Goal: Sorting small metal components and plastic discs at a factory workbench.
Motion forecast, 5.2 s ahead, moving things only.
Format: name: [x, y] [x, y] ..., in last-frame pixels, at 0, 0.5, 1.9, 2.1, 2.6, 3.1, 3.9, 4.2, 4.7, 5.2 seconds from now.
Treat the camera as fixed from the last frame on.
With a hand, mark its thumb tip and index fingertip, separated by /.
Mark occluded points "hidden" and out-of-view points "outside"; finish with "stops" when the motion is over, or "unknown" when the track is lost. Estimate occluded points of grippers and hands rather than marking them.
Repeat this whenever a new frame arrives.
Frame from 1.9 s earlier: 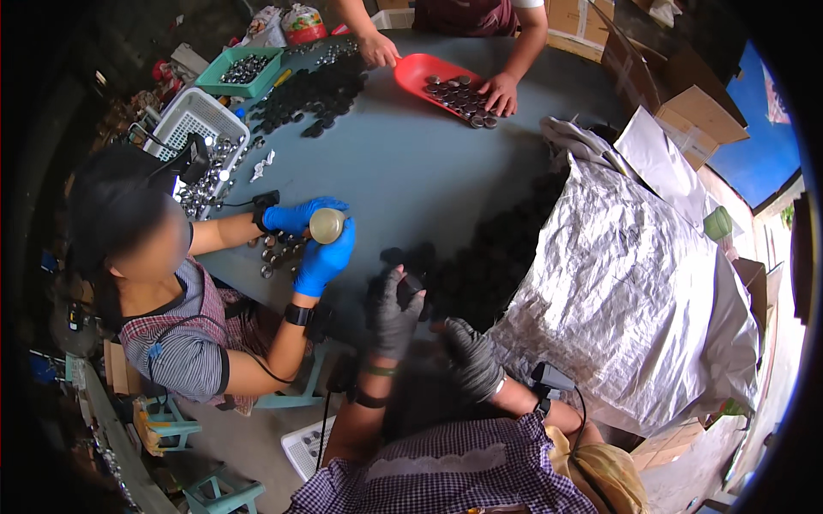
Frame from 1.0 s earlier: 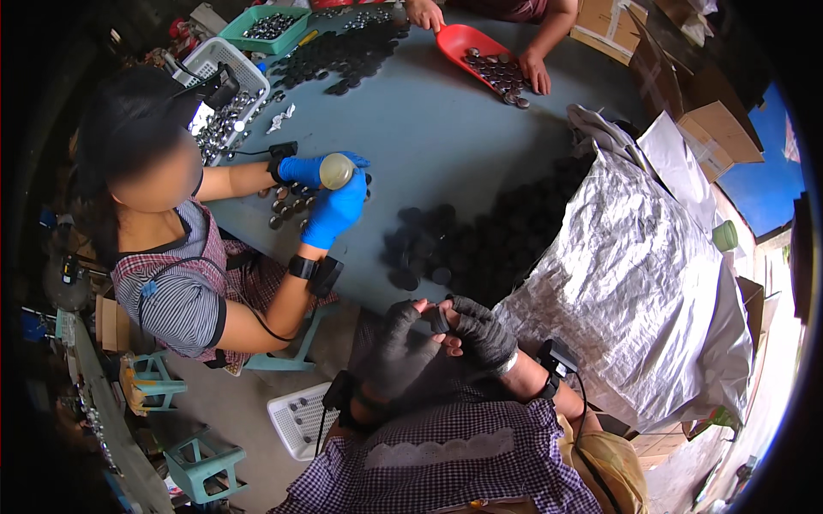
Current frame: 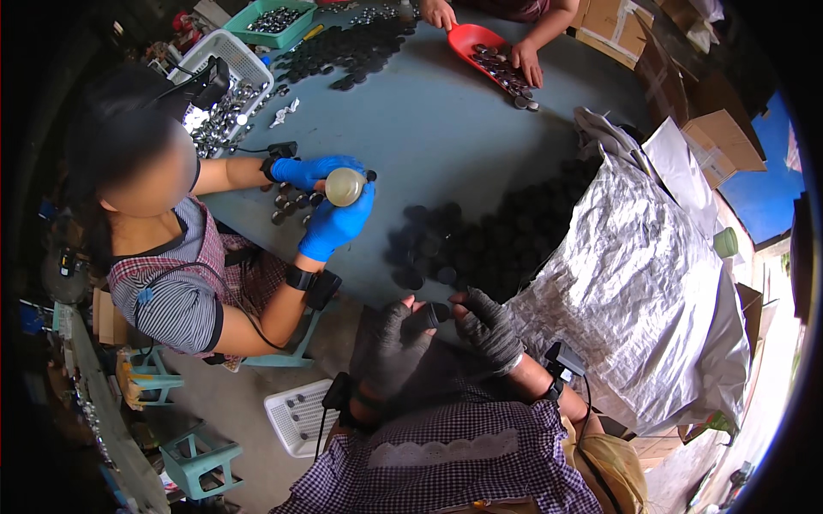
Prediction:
black round cap: [437, 312] [427, 318] [403, 214] [414, 190] [439, 139] [459, 100] [490, 103] stops
black round cap: hidden hidden hidden hidden hidden hidden [406, 262] [402, 257] [393, 243] [412, 175]
left hand: [427, 329]/[412, 298] [422, 334]/[409, 301] [396, 283]/[373, 258] [390, 288]/[378, 270] [391, 290]/[383, 277] [423, 294]/[412, 274] [414, 283]/[394, 255] [413, 281]/[386, 252] [407, 271]/[384, 252] [409, 283]/[400, 273]
right hand: [458, 310]/[454, 300] [438, 326]/[435, 308] [403, 218]/[403, 216] [389, 181]/[391, 177] [379, 187]/[378, 184] [453, 120]/[449, 108] [421, 235]/[404, 226] [413, 244]/[387, 230] [394, 238]/[401, 233] [373, 192]/[375, 187]

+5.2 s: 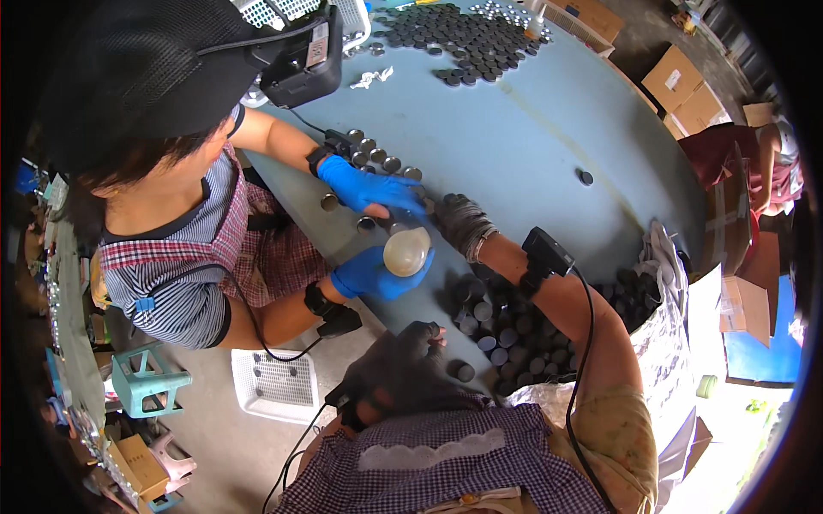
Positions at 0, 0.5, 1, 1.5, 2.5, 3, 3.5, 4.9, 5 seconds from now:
black round cap: [490, 235] [520, 178] [546, 192] stops
black round cap: hidden hidden hidden [449, 298] [506, 227] [529, 196] [536, 212] stops
black round cap: hidden hidden hidden hidden hidden [482, 272] [451, 292] [482, 181] [511, 174]
left hand: [443, 344]/[438, 331] [456, 311]/[449, 292] [444, 314]/[445, 293] [451, 315]/[446, 294] [430, 317]/[420, 296] [476, 282]/[471, 261] [463, 305]/[454, 278] [438, 314]/[432, 295] [448, 343]/[445, 322]
right hand: [434, 219]/[437, 213] [506, 207]/[510, 184] [484, 257]/[486, 232] [465, 294]/[450, 271] [420, 238]/[422, 228] [517, 222]/[520, 203] [479, 273]/[467, 254] [473, 201]/[472, 194] [502, 198]/[498, 183]

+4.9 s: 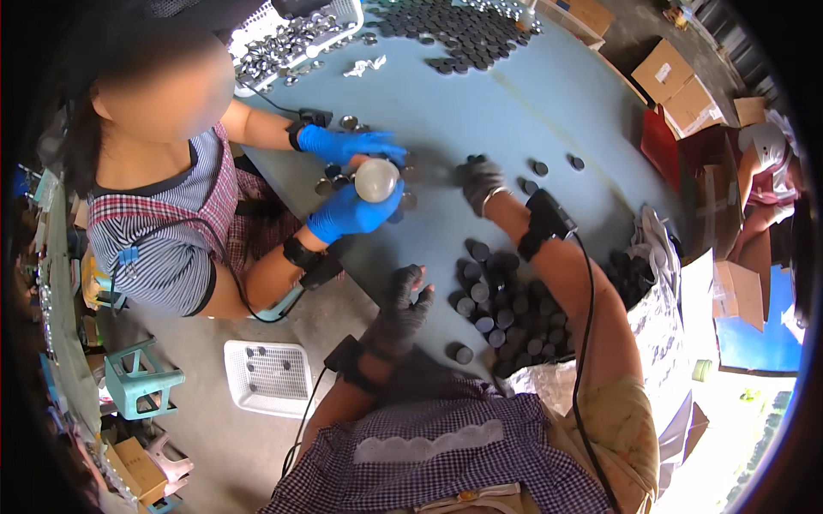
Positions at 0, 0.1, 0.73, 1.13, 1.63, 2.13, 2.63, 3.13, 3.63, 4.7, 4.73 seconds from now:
black round cap: [473, 161] [502, 153] [516, 179] stops
black round cap: hidden hidden [454, 337] [450, 324] [440, 314] [435, 276] [459, 243] [481, 210] [501, 180] stops
left hand: [432, 292]/[425, 271] [443, 321]/[439, 298] [456, 334]/[447, 308] [447, 329]/[435, 300] [439, 319]/[424, 287] [431, 304]/[415, 275] [389, 170]/[393, 159] [405, 165]/[404, 159] [478, 271]/[479, 255] [453, 273]/[440, 242] [452, 273]/[438, 241]
right hand: [464, 181]/[463, 174] [494, 177]/[490, 163] [460, 296]/[460, 279] [456, 306]/[448, 298] [457, 299]/[442, 272] [437, 286]/[437, 277] [394, 207]/[390, 204] [417, 203]/[416, 202] [518, 195]/[519, 173] [472, 255]/[461, 235] [473, 255]/[463, 236]

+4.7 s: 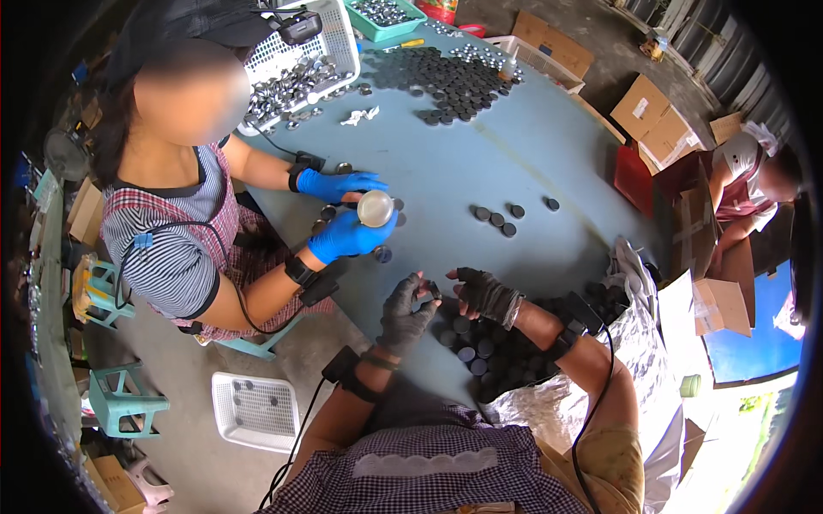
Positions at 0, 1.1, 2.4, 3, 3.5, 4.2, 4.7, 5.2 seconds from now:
black round cap: [430, 288] hidden [488, 204] stops
black round cap: hidden hidden [436, 284] [423, 283] hidden hidden [490, 228] [490, 228]
left hand: [436, 305]/[423, 274] [404, 309]/[395, 294] [443, 298]/[428, 266] [430, 295]/[413, 264] [417, 299]/[408, 280] [449, 350]/[449, 323] [438, 323]/[426, 295] [429, 324]/[416, 293]
right hand: [455, 288]/[447, 272] [387, 262]/[389, 253] [448, 277]/[438, 276] [429, 281]/[423, 274] [399, 227]/[403, 218] [472, 219]/[477, 207] [437, 311]/[440, 313] [441, 303]/[430, 306]

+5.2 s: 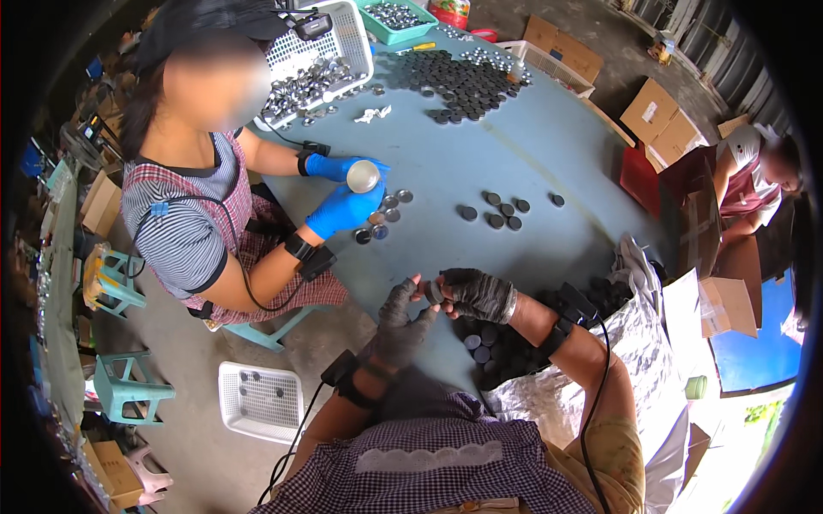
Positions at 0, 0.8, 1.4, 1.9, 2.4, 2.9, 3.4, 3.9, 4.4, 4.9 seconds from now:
black round cap: [433, 292] [415, 278] hidden hidden [480, 198] stops
black round cap: hidden hidden hidden hidden [433, 289] [422, 277] [413, 267] [414, 264] hidden hidden
left hand: [433, 308]/[420, 276] [423, 293]/[406, 266] [421, 290]/[410, 269] [474, 323]/[476, 302] [439, 301]/[434, 284] [426, 291]/[417, 272] [417, 283]/[407, 262] [416, 279]/[406, 258] [416, 272]/[407, 255] [399, 276]/[396, 263]
right hand: [444, 287]/[433, 291] [420, 281]/[419, 276] [406, 209]/[408, 203] [485, 220]/[489, 200] [458, 285]/[446, 262] [437, 280]/[435, 267] [423, 252]/[419, 257] [422, 259]/[421, 260] [406, 236]/[409, 236] [406, 261]/[396, 241]

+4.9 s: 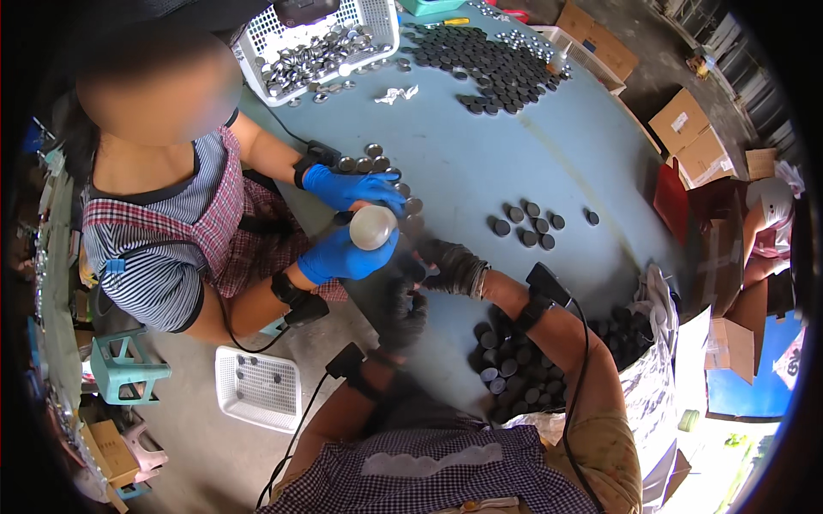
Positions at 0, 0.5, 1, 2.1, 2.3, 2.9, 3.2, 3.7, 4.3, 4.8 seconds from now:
black round cap: hidden hidden [422, 287] hidden hidden [495, 210] stops
black round cap: hidden hidden hidden hidden hidden hidden [488, 326] [469, 314] [450, 300] hidden
left hand: [416, 295]/[415, 282] [419, 279]/[417, 260] [424, 292]/[419, 281] [423, 294]/[415, 278] [421, 292]/[416, 278] [480, 341]/[492, 321] [485, 332]/[494, 313] [463, 329]/[457, 298] [451, 317]/[438, 286] [423, 301]/[407, 279]
right hand: [426, 279]/[416, 255] [454, 271]/[450, 264] [423, 286]/[421, 283] [417, 229]/[416, 221] [430, 245]/[431, 240] [503, 245]/[501, 212] [498, 295]/[500, 281] [483, 313]/[473, 306] [473, 300]/[465, 290] [422, 273]/[425, 263]

